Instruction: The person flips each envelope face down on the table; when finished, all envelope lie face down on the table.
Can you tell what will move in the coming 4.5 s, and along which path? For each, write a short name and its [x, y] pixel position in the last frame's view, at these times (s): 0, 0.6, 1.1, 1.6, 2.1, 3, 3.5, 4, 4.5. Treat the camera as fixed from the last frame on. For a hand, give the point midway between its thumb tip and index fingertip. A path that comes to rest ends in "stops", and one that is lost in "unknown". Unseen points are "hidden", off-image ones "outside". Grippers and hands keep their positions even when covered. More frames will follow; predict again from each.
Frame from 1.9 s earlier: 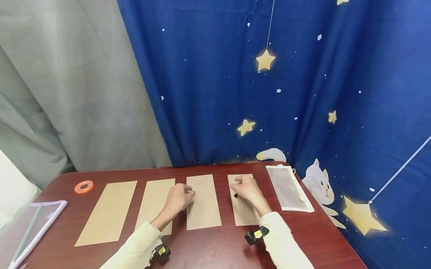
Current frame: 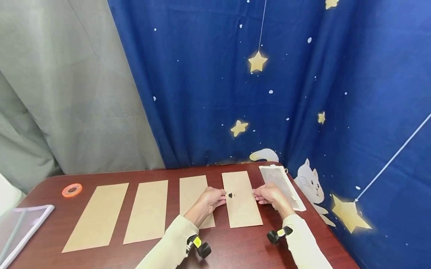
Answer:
brown envelope with black heart sticker: [242, 199] [244, 189] [246, 186] [243, 185] [238, 178] [241, 179] [241, 173] [242, 180] [238, 194]
left hand: [221, 193] [223, 187] [225, 181] [226, 179] [228, 178] [232, 190] [226, 184] [223, 186] [221, 195]
right hand: [250, 194] [254, 187] [255, 184] [253, 185] [234, 191] [243, 181] [252, 175] [252, 179] [246, 196]

